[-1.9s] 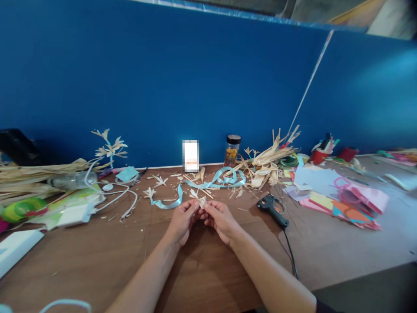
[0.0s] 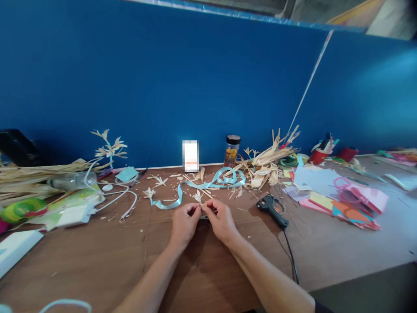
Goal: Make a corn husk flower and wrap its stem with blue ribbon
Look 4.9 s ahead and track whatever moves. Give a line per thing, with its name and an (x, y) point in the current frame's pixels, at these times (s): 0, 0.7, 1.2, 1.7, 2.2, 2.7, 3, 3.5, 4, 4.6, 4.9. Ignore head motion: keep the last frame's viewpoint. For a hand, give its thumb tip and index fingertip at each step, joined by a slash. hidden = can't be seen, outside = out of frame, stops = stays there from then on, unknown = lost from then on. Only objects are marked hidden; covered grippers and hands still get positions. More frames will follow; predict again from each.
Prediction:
corn husk flower: (199, 200) (201, 202) (201, 202) (199, 201) (199, 202) (199, 204) (195, 202) (191, 200) (183, 193) (184, 192) (189, 194)
black-handled scissors: (204, 219) (204, 219) (204, 219) (204, 219) (204, 219) (204, 219) (208, 222) (213, 221) (212, 216) (200, 219) (201, 219)
left hand: (202, 207)/(205, 206) (202, 205)/(204, 204) (202, 206)/(203, 207) (201, 206)/(202, 206) (200, 206)/(202, 206) (201, 208)/(201, 208) (198, 206)/(198, 205) (195, 202)/(194, 201) (187, 197)/(184, 195) (189, 198)/(186, 196) (191, 199)/(189, 198)
right hand: (205, 207)/(204, 211) (208, 203)/(207, 203) (208, 204)/(207, 207) (206, 205)/(204, 206) (204, 208)/(203, 205) (207, 207)/(205, 204) (214, 213)/(211, 212) (228, 221)/(220, 217) (210, 216)/(206, 204) (199, 227)/(196, 216) (199, 225)/(197, 215)

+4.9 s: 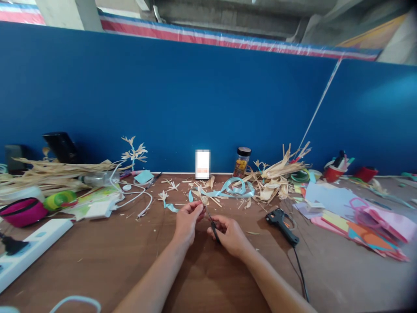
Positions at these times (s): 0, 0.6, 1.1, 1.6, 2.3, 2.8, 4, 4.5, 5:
corn husk flower: (201, 199) (201, 199) (202, 200) (202, 200) (203, 200) (199, 201) (201, 202) (201, 202) (208, 204)
black-handled scissors: (212, 224) (212, 224) (213, 224) (213, 224) (214, 224) (222, 217) (235, 212) (232, 216) (243, 215)
left hand: (203, 205)/(201, 204) (204, 205)/(202, 202) (205, 206)/(203, 203) (205, 206)/(203, 203) (206, 207)/(203, 204) (206, 206)/(203, 202) (206, 207)/(206, 207) (206, 207)/(206, 207) (213, 211)/(213, 211)
right hand: (210, 230)/(207, 221) (209, 229)/(207, 221) (209, 230)/(207, 222) (209, 229)/(207, 224) (209, 228)/(207, 224) (224, 224)/(227, 218) (238, 217)/(238, 214) (237, 219)/(235, 216) (217, 217)/(215, 216)

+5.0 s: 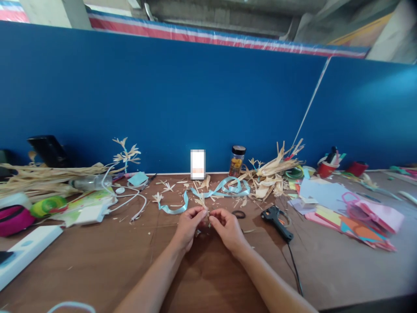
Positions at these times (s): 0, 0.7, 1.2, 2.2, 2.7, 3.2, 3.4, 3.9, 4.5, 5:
corn husk flower: (203, 204) (207, 206) (206, 208) (212, 209) (211, 211) (213, 209) (212, 209) (212, 208) (209, 208) (206, 207)
left hand: (207, 211)/(208, 211) (209, 212)/(209, 214) (209, 215)/(209, 219) (212, 217)/(212, 221) (212, 218)/(212, 222) (213, 216)/(215, 219) (213, 216)/(214, 218) (212, 216)/(212, 218) (210, 214)/(210, 217) (210, 213)/(209, 216)
right hand: (211, 217)/(209, 216) (212, 217)/(212, 221) (211, 219)/(211, 224) (216, 217)/(214, 219) (216, 219)/(214, 222) (217, 216)/(216, 218) (217, 216)/(216, 219) (216, 217)/(215, 219) (222, 210)/(216, 208) (271, 212)/(267, 213)

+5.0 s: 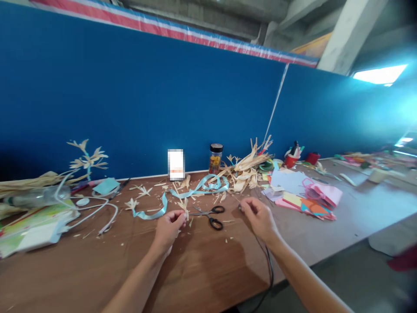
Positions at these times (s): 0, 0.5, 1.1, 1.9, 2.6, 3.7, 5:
black hot glue gun: (248, 210) (251, 209) (250, 209) (235, 196) (235, 194) (252, 205) (205, 216)
right hand: (245, 203)/(242, 205) (259, 209)/(254, 208) (254, 219)/(256, 209) (241, 202)/(233, 207) (237, 203)/(243, 185) (257, 213)/(260, 196) (211, 215)/(202, 222)

